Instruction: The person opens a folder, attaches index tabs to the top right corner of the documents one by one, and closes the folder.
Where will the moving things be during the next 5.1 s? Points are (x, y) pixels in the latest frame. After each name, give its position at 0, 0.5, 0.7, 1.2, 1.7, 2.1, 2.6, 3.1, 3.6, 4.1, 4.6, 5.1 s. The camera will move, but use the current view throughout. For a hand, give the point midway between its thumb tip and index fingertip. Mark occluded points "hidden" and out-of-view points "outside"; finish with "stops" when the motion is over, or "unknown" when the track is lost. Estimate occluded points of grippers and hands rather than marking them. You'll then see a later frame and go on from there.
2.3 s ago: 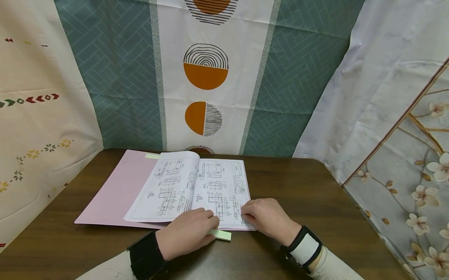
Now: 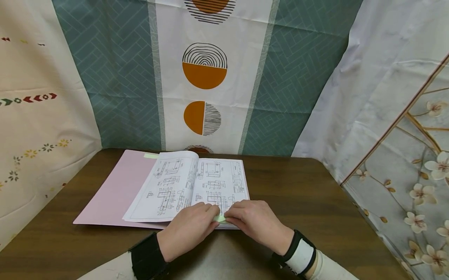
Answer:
right hand: (224, 222) (226, 220) (226, 220) (226, 220) (225, 221) (226, 220) (224, 220) (224, 221) (223, 219) (224, 219) (226, 214) (227, 210)

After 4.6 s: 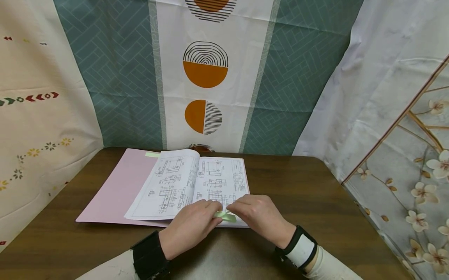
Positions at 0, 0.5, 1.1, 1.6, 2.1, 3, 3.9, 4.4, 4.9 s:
pad of light green sticky tabs: (224, 217) (225, 216) (218, 212) (223, 228) (223, 237) (219, 236) stops
light green index tab: (224, 212) (225, 209) (228, 199) (232, 195) (233, 196) (240, 184) (239, 164) (238, 161) (239, 160)
left hand: (220, 218) (220, 217) (216, 208) (215, 231) (213, 240) (208, 212) stops
right hand: (227, 213) (228, 208) (234, 200) (237, 198) (237, 198) (244, 183) (244, 162) stops

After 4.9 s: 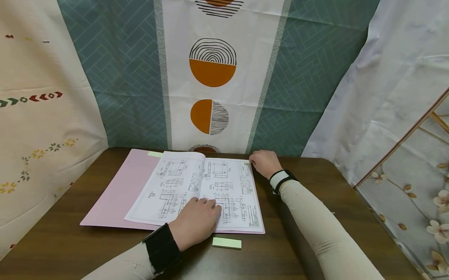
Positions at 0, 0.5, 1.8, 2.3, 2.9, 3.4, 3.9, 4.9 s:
light green index tab: (246, 162) (246, 163) (247, 164) (247, 163) (248, 162) (248, 163) (248, 163) (254, 166)
left hand: (214, 217) (215, 217) (218, 209) (242, 178) (246, 175) (246, 172) (247, 172) (230, 198)
right hand: (250, 162) (250, 164) (250, 166) (251, 166) (251, 166) (251, 167) (251, 167) (251, 178)

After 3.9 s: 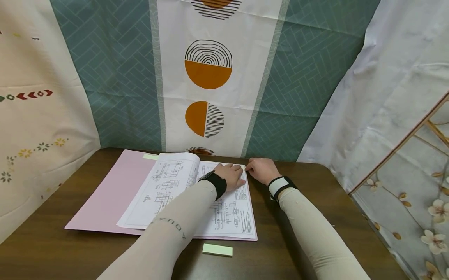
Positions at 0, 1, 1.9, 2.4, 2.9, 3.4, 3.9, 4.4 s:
left hand: (242, 176) (224, 202) (218, 231) (217, 234) (219, 232) (220, 228) (217, 226) (219, 222)
right hand: (246, 170) (246, 181) (249, 208) (249, 223) (251, 227) (252, 220) (247, 229) (246, 232)

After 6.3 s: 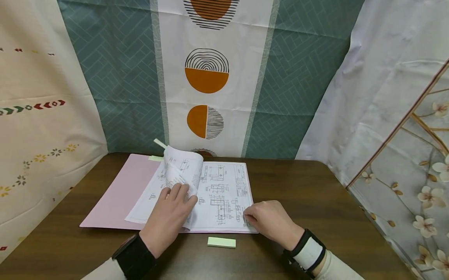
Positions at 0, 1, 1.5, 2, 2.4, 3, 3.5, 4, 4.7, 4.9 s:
light green index tab: (160, 143) (154, 159) stops
white technical drawing page: (181, 176) (164, 190) (163, 190) (164, 189) stops
left hand: (183, 210) (194, 206) (190, 205) (193, 202) (209, 207) (220, 236) (216, 245) (215, 246) (215, 242) (216, 241)

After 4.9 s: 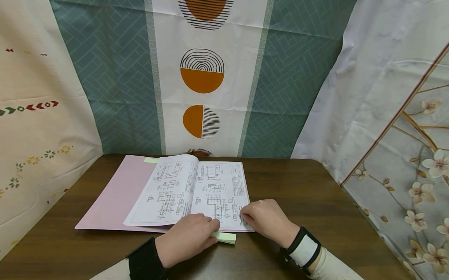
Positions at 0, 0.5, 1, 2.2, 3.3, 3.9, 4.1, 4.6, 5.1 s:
pad of light green sticky tabs: (224, 237) (223, 240) (224, 221) (221, 204) (225, 209) (225, 211) (224, 212) (222, 211) (226, 229)
light green index tab: hidden hidden hidden hidden (223, 204) (224, 203) (225, 199) (231, 192) (232, 191)
left hand: (213, 240) (212, 245) (216, 223) (216, 208) (218, 212) (218, 214) (218, 213) (215, 214) (218, 232)
right hand: (241, 218) (241, 218) (240, 214) (224, 206) (225, 205) (227, 203) (229, 199) (234, 193) (235, 191)

